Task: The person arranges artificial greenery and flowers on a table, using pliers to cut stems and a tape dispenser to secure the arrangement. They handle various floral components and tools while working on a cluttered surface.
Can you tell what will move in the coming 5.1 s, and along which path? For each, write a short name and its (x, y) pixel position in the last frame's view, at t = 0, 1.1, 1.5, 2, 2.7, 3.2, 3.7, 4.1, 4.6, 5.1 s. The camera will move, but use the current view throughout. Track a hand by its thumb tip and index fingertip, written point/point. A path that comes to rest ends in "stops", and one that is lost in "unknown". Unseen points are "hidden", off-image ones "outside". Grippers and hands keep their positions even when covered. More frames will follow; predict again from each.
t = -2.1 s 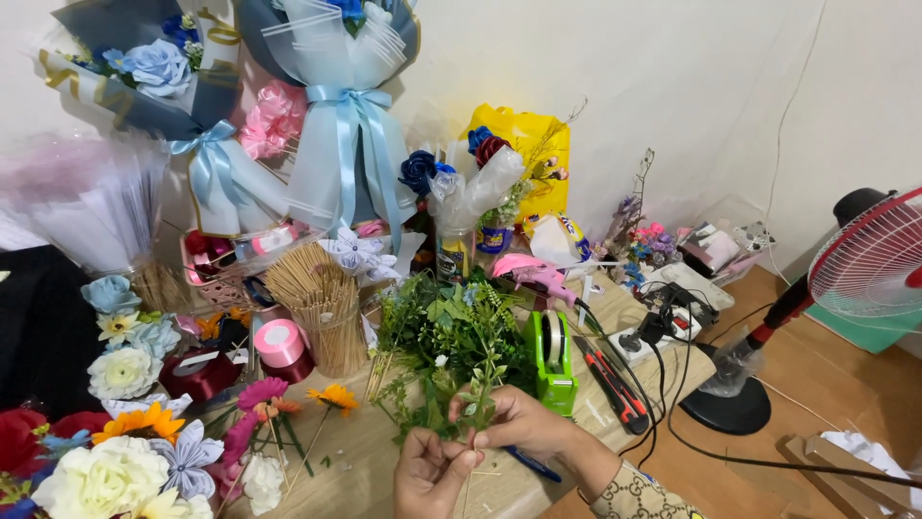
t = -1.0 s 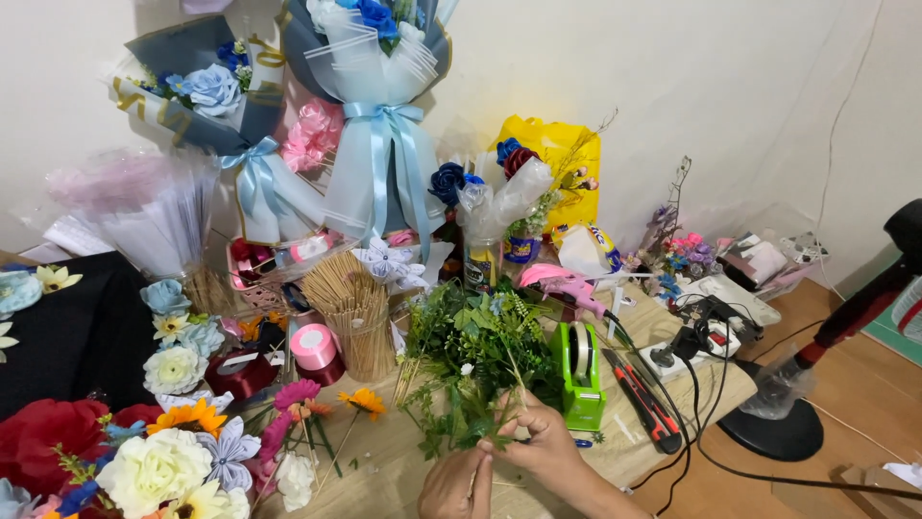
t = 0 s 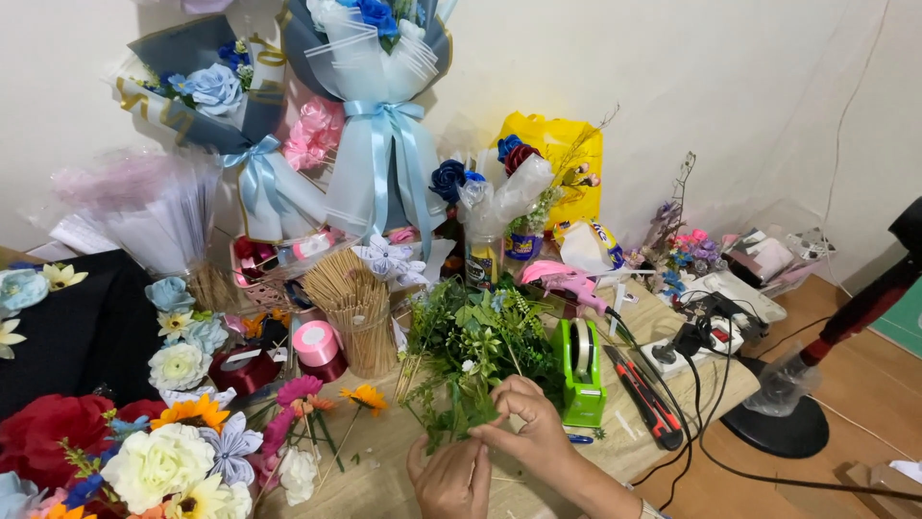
left hand: (482, 445)/(485, 446) (476, 442)/(477, 444) (460, 438)/(462, 437) (457, 439)/(459, 437) (474, 444)/(475, 459) (461, 441)/(460, 419) (479, 442)/(481, 433) (467, 438)/(471, 434) (466, 439)/(464, 439) (482, 444)/(485, 441)
right hand: (472, 429)/(502, 431) (478, 443)/(487, 440) (483, 454)/(482, 436) (481, 449)/(481, 451) (487, 444)/(493, 458) (498, 456)/(488, 463) (504, 456)/(498, 462) (489, 445)/(481, 444) (477, 447)/(477, 450) (497, 463)/(491, 461)

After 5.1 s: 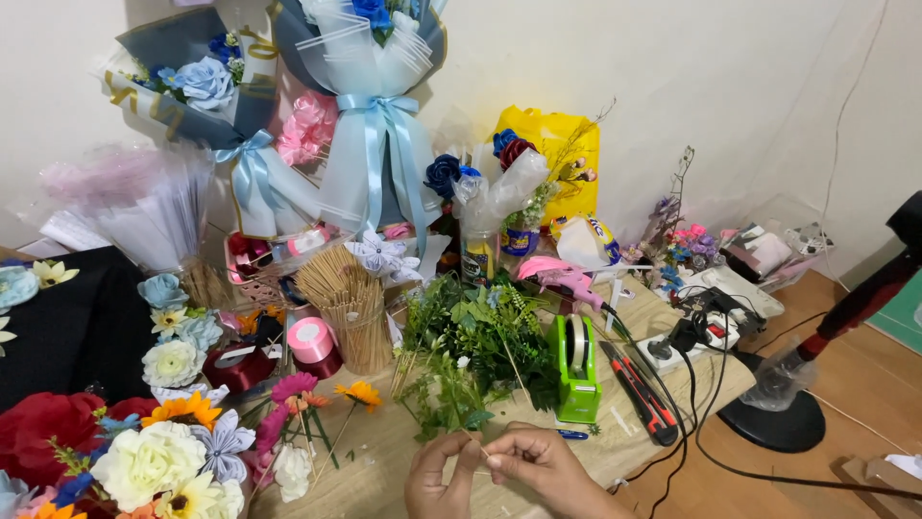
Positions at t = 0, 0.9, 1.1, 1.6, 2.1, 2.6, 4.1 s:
left hand: (476, 442)/(479, 438) (465, 436)/(468, 428) (459, 431)/(462, 419) (446, 432)/(446, 425) (454, 438)/(458, 442) (461, 430)/(466, 432) (465, 430)/(469, 426)
right hand: (490, 460)/(484, 459) (464, 464)/(468, 471) (461, 454)/(464, 460) (457, 466)/(463, 469) (469, 471)/(464, 467) (468, 464)/(467, 460) (463, 459)/(463, 458)

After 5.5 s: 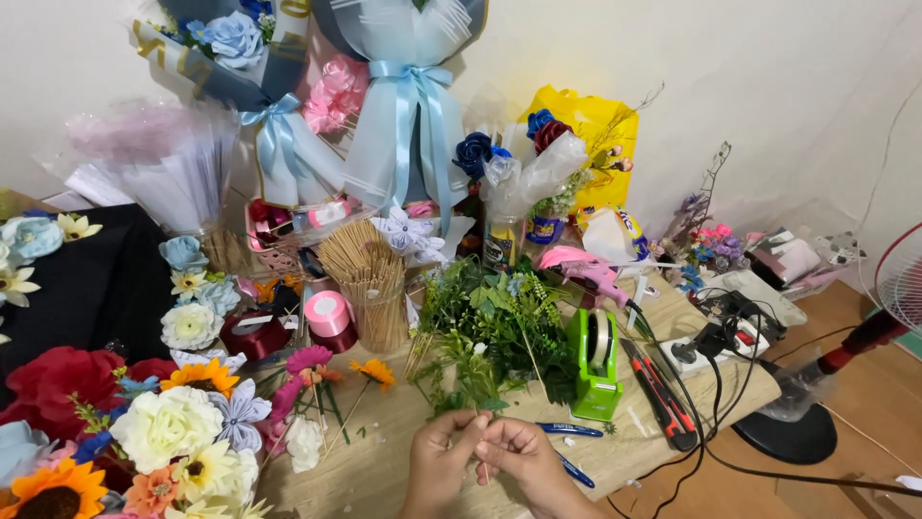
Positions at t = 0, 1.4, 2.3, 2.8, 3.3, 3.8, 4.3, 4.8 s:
green sprig with small leaves and buds: hidden (435, 394) (434, 394) (390, 409) (396, 418) (425, 407) (447, 410) (460, 410)
short wooden skewer: hidden (491, 462) (491, 462) (491, 462) (492, 462) (467, 455) (477, 469) (476, 482)
left hand: (482, 422)/(488, 418) (404, 331)/(414, 330) (442, 427)/(442, 427) (411, 451)/(411, 447) (421, 455)/(423, 449) (450, 452)/(454, 441) (461, 449)/(459, 437) (461, 452)/(457, 440)
right hand: (475, 448)/(475, 450) (560, 436)/(546, 422) (530, 464)/(523, 460) (505, 454)/(500, 463) (509, 456)/(508, 463) (473, 473)/(463, 468) (473, 476)/(463, 460) (480, 466)/(472, 451)

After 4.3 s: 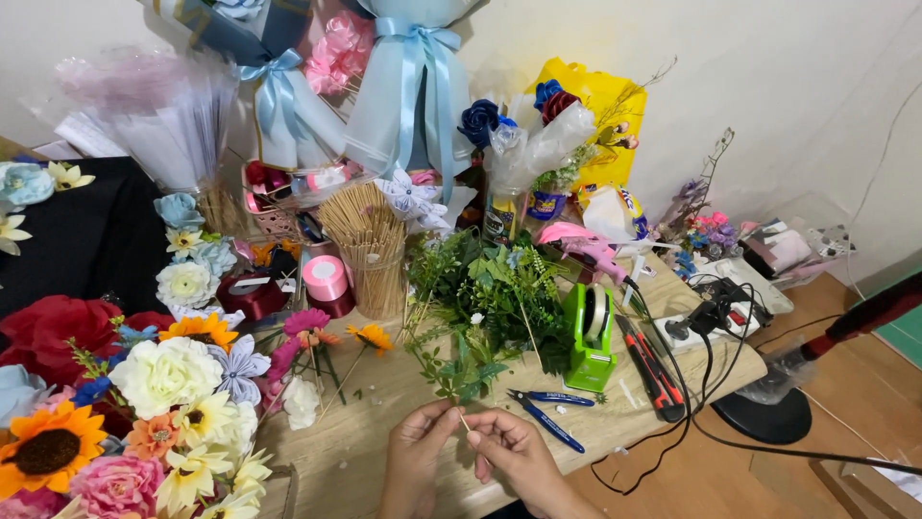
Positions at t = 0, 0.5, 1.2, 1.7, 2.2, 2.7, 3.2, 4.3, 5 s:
green sprig with small leaves and buds: (444, 376) (456, 377) (470, 372) (473, 366) (489, 355) (502, 370) (502, 359) (512, 355) (485, 345)
short wooden skewer: (471, 434) (470, 446) (479, 443) (485, 438) (512, 420) (560, 391) (574, 377) (572, 380) (493, 416)
left hand: (456, 414)/(455, 403) (456, 417)/(453, 405) (473, 421)/(481, 423) (479, 411)/(485, 415) (506, 394)/(513, 396) (568, 383)/(572, 376) (577, 368)/(581, 364) (570, 362)/(574, 356) (490, 387)/(485, 374)
right hand: (468, 439)/(459, 424) (476, 430)/(468, 416) (472, 409)/(476, 411) (481, 405)/(487, 412) (610, 342)/(609, 363) (603, 331)/(598, 338) (612, 336)/(613, 342) (606, 377)/(609, 383) (557, 392)/(561, 398)

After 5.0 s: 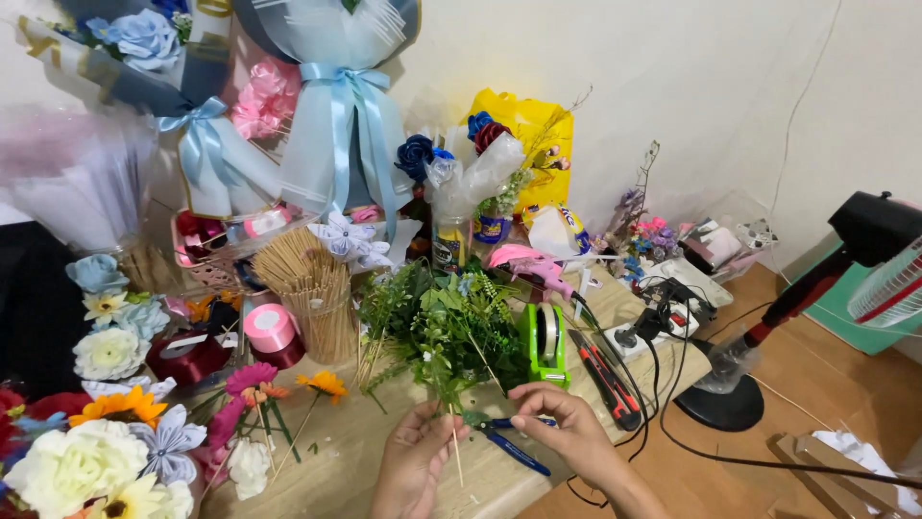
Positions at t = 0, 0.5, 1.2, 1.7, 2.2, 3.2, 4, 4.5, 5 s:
green sprig with small leaves and buds: (442, 378) (442, 392) (444, 380) (440, 386) (435, 401) (460, 406) (487, 423) (491, 431) (483, 417)
short wooden skewer: (457, 450) (444, 460) (433, 461) (427, 469) (424, 472) (453, 490) (462, 498) (467, 502) (448, 492)
left hand: (450, 421)/(444, 408) (440, 443)/(445, 427) (429, 443)/(434, 434) (425, 445)/(430, 434) (431, 447)/(401, 436) (456, 466)/(426, 447) (464, 474)/(436, 455) (473, 480)/(444, 458) (449, 462)/(438, 462)
right hand: (514, 419)/(518, 425) (473, 443)/(480, 443) (442, 444)/(442, 446) (426, 443)/(428, 453) (429, 442)/(428, 439) (457, 462)/(447, 465) (468, 470)/(463, 470) (476, 475)/(467, 477) (450, 460)/(450, 430)

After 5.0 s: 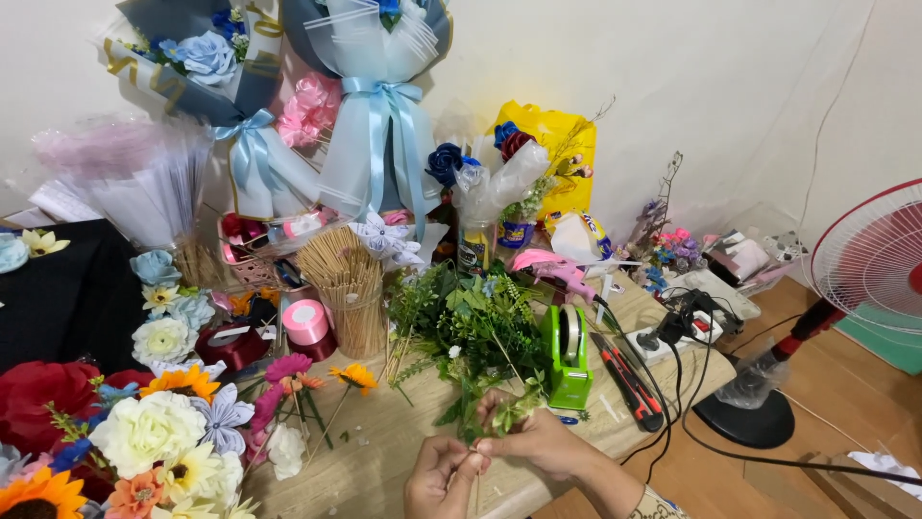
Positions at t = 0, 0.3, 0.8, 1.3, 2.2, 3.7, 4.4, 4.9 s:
green sprig with small leaves and buds: (510, 412) (481, 399) (464, 398) (451, 389) (461, 392) (477, 393) (425, 413) (412, 395)
short wooden skewer: (477, 483) (474, 476) hidden hidden hidden hidden hidden (453, 443)
left hand: (477, 455)/(466, 454) (479, 459)/(475, 456) (458, 452)/(458, 447) (453, 440)/(451, 434) (465, 444)/(468, 435) (466, 443)/(468, 439) (445, 438)/(451, 441) (434, 422)/(442, 420)
right hand: (479, 450)/(479, 422) (470, 440)/(480, 439) (455, 438)/(473, 439) (447, 427)/(464, 431) (459, 428)/(478, 426) (465, 437)/(474, 431) (457, 469)/(456, 418) (465, 456)/(449, 454)

